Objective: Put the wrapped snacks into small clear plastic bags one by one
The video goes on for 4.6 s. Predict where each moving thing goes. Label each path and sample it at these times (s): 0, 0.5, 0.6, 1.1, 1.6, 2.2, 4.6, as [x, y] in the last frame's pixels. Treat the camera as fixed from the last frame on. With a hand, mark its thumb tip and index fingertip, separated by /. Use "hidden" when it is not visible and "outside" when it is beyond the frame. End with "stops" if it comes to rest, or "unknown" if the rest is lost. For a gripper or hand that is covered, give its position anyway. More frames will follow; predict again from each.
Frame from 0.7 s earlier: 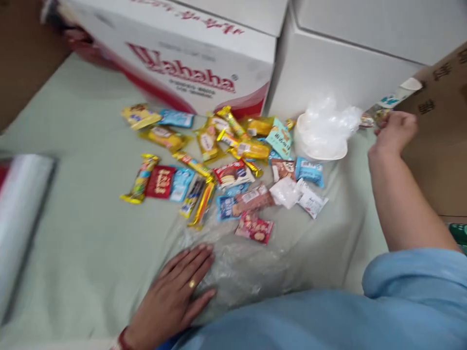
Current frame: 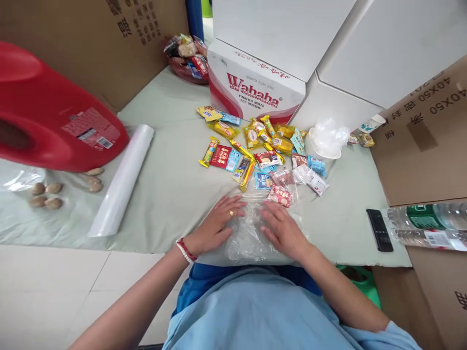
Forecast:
translucent pink plastic bowl: [188, 68] [188, 68] [188, 68] [183, 74] [190, 121] [276, 91] [362, 138]
bunch of assorted wrapped snacks: [187, 50] [187, 50] [187, 50] [183, 62] [191, 113] [287, 147] [259, 141]
clear plastic bag: [250, 231] [238, 226] stops
left hand: [233, 224]/[245, 216] [191, 129]/[193, 129] [187, 104]/[187, 97] [195, 90]/[190, 87] [194, 147]/[181, 144] [249, 125]/[263, 133] [238, 220]/[246, 198]
right hand: [259, 231]/[253, 215] [263, 226]/[259, 209] [265, 228]/[261, 211] [267, 221]/[262, 213] [268, 222]/[261, 211] [272, 220]/[264, 209] [350, 139]/[353, 140]

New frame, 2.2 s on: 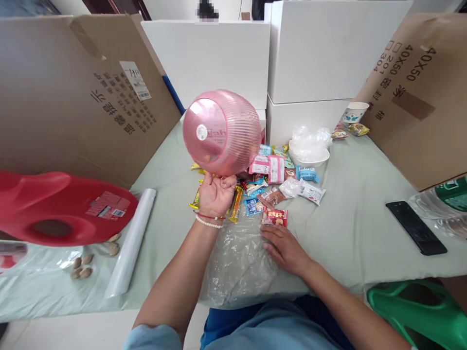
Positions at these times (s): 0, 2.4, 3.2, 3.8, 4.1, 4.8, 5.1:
translucent pink plastic bowl: [222, 132] [350, 129] [348, 135] stops
bunch of assorted wrapped snacks: [259, 169] [241, 169] stops
dark brown snack packet: hidden [247, 203] [247, 203] [248, 207] [267, 193] [261, 238] [244, 251]
left hand: [212, 165]/[224, 168] [235, 252]/[238, 228] [224, 255]/[223, 233] [224, 254]/[226, 236] [229, 261]/[222, 235] [228, 258]/[223, 233] [227, 258]/[222, 233]
right hand: [265, 245]/[257, 235] [337, 135]/[341, 134] [286, 282]/[273, 261] [260, 204]/[249, 199] [267, 207]/[272, 196] [265, 253]/[265, 235] [252, 253]/[248, 234]

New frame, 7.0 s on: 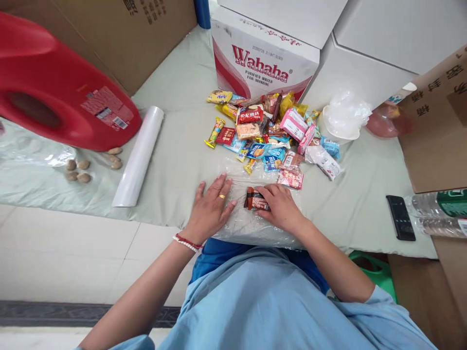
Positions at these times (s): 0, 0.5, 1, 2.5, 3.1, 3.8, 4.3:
dark brown snack packet: [260, 195] [260, 195] [263, 195] [256, 197] [256, 197] [267, 198] [270, 199]
clear plastic bag: [257, 209] [256, 212] [258, 199] [256, 197] [250, 200] [268, 198] [272, 199]
left hand: [234, 201]/[233, 178] [214, 237]/[222, 233] [226, 190]/[215, 199] [253, 200]/[254, 207] [229, 177]/[219, 168] [264, 207]/[272, 200] [264, 209]/[269, 196]
right hand: [255, 211]/[255, 188] [292, 247]/[283, 242] [295, 194]/[290, 197] [264, 206]/[251, 203] [261, 210]/[251, 210] [269, 216]/[261, 219] [285, 196]/[285, 197]

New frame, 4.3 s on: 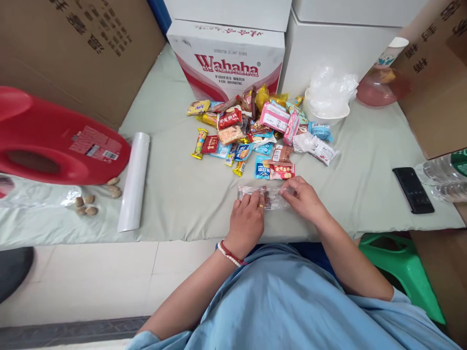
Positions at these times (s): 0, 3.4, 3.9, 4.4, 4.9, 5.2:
crumpled clear plastic bag: hidden [326, 91] [276, 196] [254, 187] [260, 192] [266, 191]
crumpled whitish plastic bag: hidden [334, 79] [281, 190] [297, 188] [313, 170] [313, 170]
left hand: [259, 208]/[263, 194] [232, 212]/[234, 212] [276, 200]/[277, 193] [245, 193]/[243, 196] [258, 210]/[254, 214] [256, 210]/[254, 217]
right hand: [278, 191]/[279, 193] [330, 92]/[335, 102] [289, 192]/[285, 190] [305, 184]/[304, 180] [298, 184]/[297, 173] [284, 190]/[286, 188]

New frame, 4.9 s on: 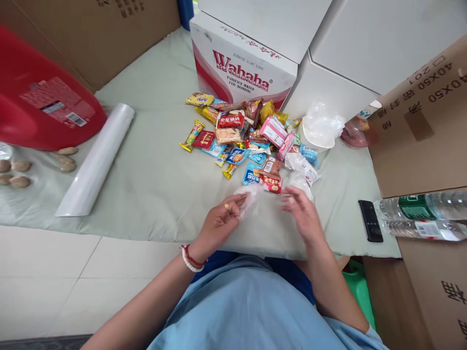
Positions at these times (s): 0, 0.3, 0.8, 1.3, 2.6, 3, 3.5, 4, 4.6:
crumpled clear plastic bag: [250, 199] [255, 199] [261, 209] [259, 214] [268, 225] [247, 219] [235, 221] [234, 221] [245, 226]
left hand: [244, 217]/[239, 221] [241, 217]/[239, 223] [245, 239]/[238, 248] [250, 212]/[246, 213] [263, 212]/[254, 212] [209, 198]/[205, 204] [204, 203]/[200, 208] [194, 201]/[185, 204] [218, 228]/[210, 230]
right hand: [286, 199]/[286, 188] [273, 201]/[274, 200] [272, 197]/[271, 196] [279, 203]/[278, 201] [278, 211]/[275, 211] [285, 209]/[284, 210] [262, 250]/[251, 248] [262, 227]/[264, 230] [276, 210]/[280, 211]

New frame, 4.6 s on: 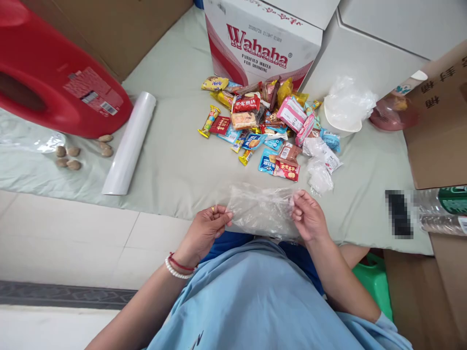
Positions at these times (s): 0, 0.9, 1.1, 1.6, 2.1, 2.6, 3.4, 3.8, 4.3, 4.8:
crumpled clear plastic bag: [261, 210] [287, 233] [303, 235] [325, 253] hidden hidden hidden hidden hidden hidden
crumpled whitish plastic bag: [320, 176] [320, 176] [320, 176] [320, 176] [320, 176] [320, 176] [342, 191] [282, 189] [275, 187] [271, 212]
left hand: [236, 211]/[228, 213] [280, 241]/[295, 241] [300, 260]/[319, 264] [318, 271]/[306, 270] [316, 263]/[315, 254] [222, 195]/[220, 194] [280, 194]/[274, 200] [283, 195]/[276, 199] [273, 189]/[271, 192] [254, 193]/[247, 201]
right hand: [293, 196]/[297, 198] [305, 224]/[291, 222] [322, 231]/[308, 234] [339, 240]/[333, 237] [327, 265]/[323, 261] [361, 239]/[360, 247] [335, 161]/[322, 167] [284, 185]/[282, 186] [279, 194]/[282, 195] [295, 197]/[296, 202]

